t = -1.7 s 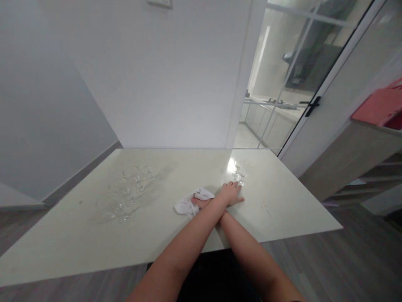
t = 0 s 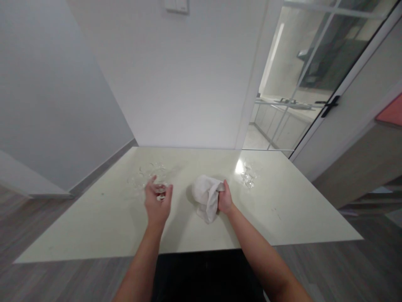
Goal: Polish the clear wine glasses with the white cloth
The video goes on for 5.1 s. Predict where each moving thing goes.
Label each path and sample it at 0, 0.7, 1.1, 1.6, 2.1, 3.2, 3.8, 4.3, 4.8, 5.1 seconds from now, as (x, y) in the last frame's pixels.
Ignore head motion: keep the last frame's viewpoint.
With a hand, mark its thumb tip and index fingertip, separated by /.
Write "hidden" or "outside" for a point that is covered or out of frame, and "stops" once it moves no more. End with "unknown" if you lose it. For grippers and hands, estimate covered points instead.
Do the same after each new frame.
white cloth: (208, 195) (211, 194) (213, 194) (214, 197) (225, 190) (215, 193) (212, 200) (212, 203) (212, 200) (210, 199)
clear wine glass: (160, 190) (203, 183) (207, 185) (211, 190) (217, 194) (211, 193) (208, 191) (209, 194) (209, 192) (206, 189)
left hand: (171, 188)/(156, 178) (205, 188)/(198, 179) (208, 189)/(204, 180) (211, 196)/(211, 182) (217, 202)/(216, 187) (209, 198)/(212, 183) (196, 182)/(201, 189) (201, 187)/(203, 195) (209, 192)/(207, 194) (194, 180)/(201, 188)
right hand: (224, 180)/(207, 184) (205, 200)/(203, 195) (208, 195)/(205, 189) (214, 189)/(212, 181) (238, 177)/(222, 179) (212, 189)/(216, 181) (209, 194)/(212, 186) (211, 191)/(214, 186) (219, 181)/(217, 185) (208, 194)/(212, 184)

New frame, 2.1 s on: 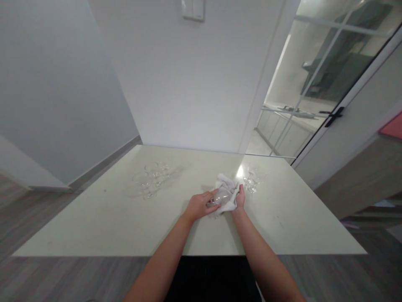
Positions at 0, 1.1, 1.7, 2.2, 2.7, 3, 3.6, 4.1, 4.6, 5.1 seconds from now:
white cloth: (227, 194) (217, 196) (214, 204) (214, 206) (214, 204) (212, 203) (212, 205) (216, 194) (207, 200) (207, 200)
clear wine glass: (219, 198) (213, 196) (210, 194) (211, 197) (211, 195) (208, 192) (207, 196) (208, 193) (204, 195) (204, 195)
left hand: (218, 206)/(218, 190) (211, 201)/(214, 187) (199, 184)/(203, 192) (203, 189)/(204, 197) (212, 195)/(209, 197) (197, 182)/(203, 190) (199, 184)/(201, 194) (196, 182)/(198, 192) (192, 183)/(189, 193) (195, 183)/(189, 194)
right hand: (241, 182)/(225, 183) (214, 193)/(219, 185) (211, 197)/(214, 189) (213, 194)/(217, 189) (222, 185)/(219, 189) (210, 197)/(215, 187) (207, 206)/(208, 193) (231, 183)/(222, 183) (212, 193)/(208, 190) (214, 190)/(210, 190)

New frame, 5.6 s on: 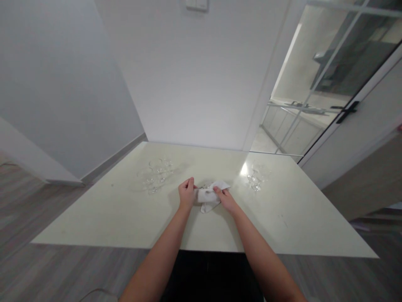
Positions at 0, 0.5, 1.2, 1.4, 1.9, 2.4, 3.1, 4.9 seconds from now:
white cloth: (209, 195) (211, 197) (211, 197) (214, 196) (222, 189) (216, 212) (217, 212) hidden
clear wine glass: (206, 189) (208, 191) (207, 187) (208, 186) (216, 192) (211, 188) (210, 187) (255, 190)
left hand: (193, 179)/(195, 189) (198, 180)/(198, 191) (192, 178)/(195, 189) (191, 178)/(195, 188) (214, 187)/(216, 189) (210, 188)/(214, 181) (210, 185)/(211, 180) (267, 198)/(257, 187)
right hand: (215, 188)/(212, 186) (213, 194)/(213, 182) (214, 188)/(212, 186) (216, 187)/(214, 181) (216, 187)/(216, 183) (207, 203)/(205, 208) (210, 200)/(207, 204) unknown

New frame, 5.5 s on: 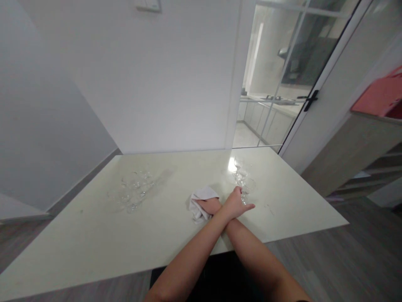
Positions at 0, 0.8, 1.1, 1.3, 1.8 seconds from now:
left hand: (254, 206)/(244, 192) (252, 214)/(248, 207) (252, 216)/(248, 205) (253, 217)/(249, 204) (257, 218)/(252, 199)

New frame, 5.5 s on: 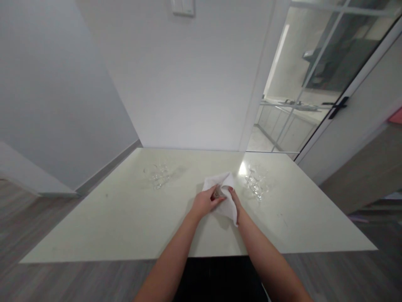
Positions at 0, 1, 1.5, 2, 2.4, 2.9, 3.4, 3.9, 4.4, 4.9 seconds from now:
white cloth: (224, 197) (224, 200) (221, 201) (219, 200) (220, 199) (221, 200) (221, 200) (219, 201) (212, 201) (215, 208)
clear wine glass: (220, 192) (218, 187) (215, 192) (212, 192) (213, 190) (214, 191) (212, 193) (211, 193) (209, 192) (211, 198)
left hand: (222, 199)/(218, 186) (212, 190)/(213, 191) (208, 190)/(208, 192) (204, 186)/(204, 189) (206, 186)/(207, 192) (212, 191)/(210, 190) (211, 193)/(209, 191) (208, 192)/(207, 191) (194, 182)/(196, 191) (194, 186)/(196, 195)
right hand: (225, 186)/(221, 186) (223, 184)/(222, 184) (224, 184)/(221, 184) (217, 190)/(221, 183) (220, 188)/(223, 184) (224, 185)/(223, 184) (222, 186)/(220, 185) (218, 189)/(218, 186) (218, 191)/(215, 187) (211, 197)/(210, 193)

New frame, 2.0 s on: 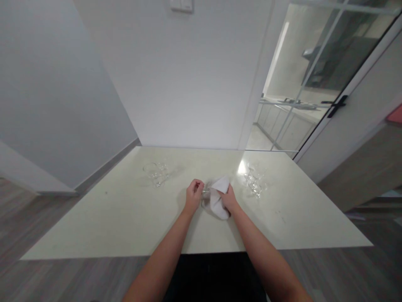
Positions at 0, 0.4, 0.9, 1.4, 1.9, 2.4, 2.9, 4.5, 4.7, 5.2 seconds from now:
white cloth: (219, 199) (220, 198) (221, 198) (220, 199) (218, 200) (212, 200) (214, 206) (215, 209) stops
left hand: (203, 185)/(204, 188) (205, 185)/(206, 191) (212, 190)/(209, 189) (210, 192)/(208, 190) (208, 191)/(206, 190) (193, 181)/(196, 190) (193, 185)/(195, 194) stops
right hand: (216, 189)/(220, 182) (219, 187)/(222, 183) (223, 184)/(222, 183) (221, 185)/(219, 184) (217, 188)/(217, 185) (217, 190)/(214, 186) (210, 195)/(209, 192) (209, 203)/(207, 200) (212, 195)/(209, 198) (212, 197)/(210, 195)

